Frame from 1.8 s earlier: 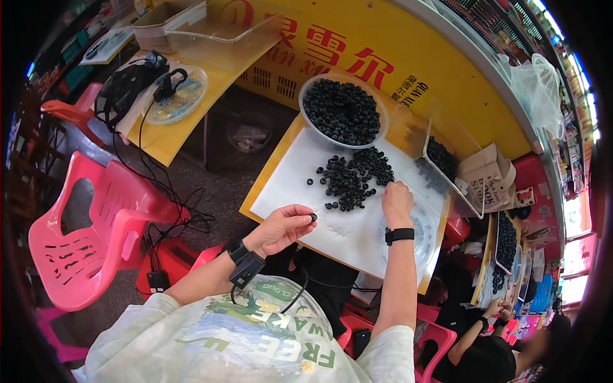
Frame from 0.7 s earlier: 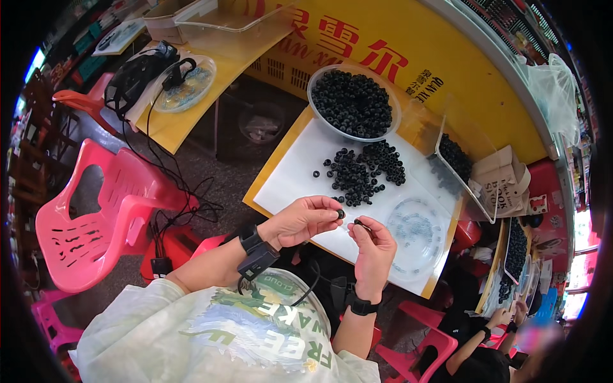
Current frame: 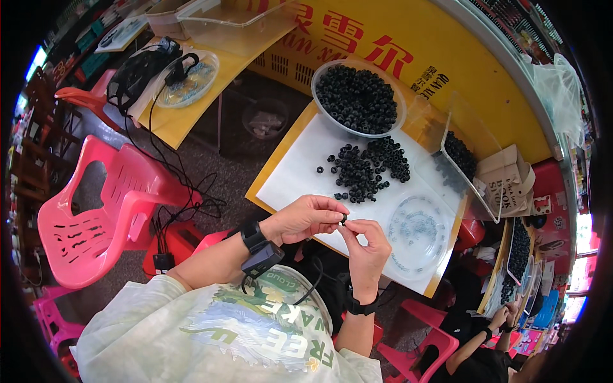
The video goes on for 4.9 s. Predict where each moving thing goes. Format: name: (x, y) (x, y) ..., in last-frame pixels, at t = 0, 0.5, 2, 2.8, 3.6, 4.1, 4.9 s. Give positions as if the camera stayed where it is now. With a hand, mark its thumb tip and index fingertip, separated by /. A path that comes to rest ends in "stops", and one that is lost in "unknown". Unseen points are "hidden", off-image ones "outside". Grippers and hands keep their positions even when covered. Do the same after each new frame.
black plastic ring cap: (344, 217) (334, 236) (326, 206) (318, 200) (315, 200) (325, 203) (336, 217)
small black plastic insert: (343, 223) hidden hidden (335, 211) stops
left hand: (339, 216)/(345, 212) (332, 234)/(343, 223) (321, 202)/(324, 202) (313, 198)/(319, 195) (310, 198)/(316, 195) (318, 201)/(325, 196) (328, 214)/(335, 209)
right hand: (343, 230)/(350, 223) (330, 244)/(335, 230) (328, 212)/(333, 207) (360, 221)/(363, 219) (422, 243)/(424, 239) (420, 243)/(422, 242) (340, 224)/(345, 216)

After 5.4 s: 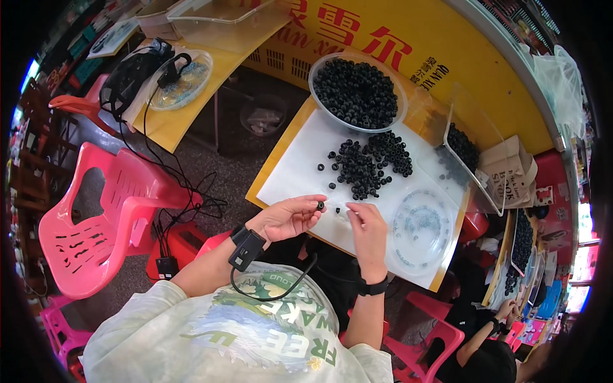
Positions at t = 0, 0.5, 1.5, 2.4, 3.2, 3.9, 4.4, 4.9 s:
black plastic ring cap: (321, 206) (325, 205) (332, 216) hidden hidden hidden hidden hidden
black plastic ring cap: (332, 186) (332, 186) (332, 186) (332, 186) (324, 196) (324, 197) (353, 213) (351, 219)
left hand: (314, 204)/(324, 199) (317, 205)/(324, 199) (329, 216)/(337, 209) (326, 199)/(330, 193) (322, 192)/(324, 190) (320, 195)/(324, 193) (346, 207)/(352, 205) (345, 217)/(353, 213)
right hand: (352, 214)/(352, 206) (344, 216)/(345, 211) (331, 226)/(339, 221) (424, 180)/(427, 168) (426, 236)/(428, 233) (429, 237)/(431, 228) (414, 229)/(413, 223) (358, 230)/(363, 217)

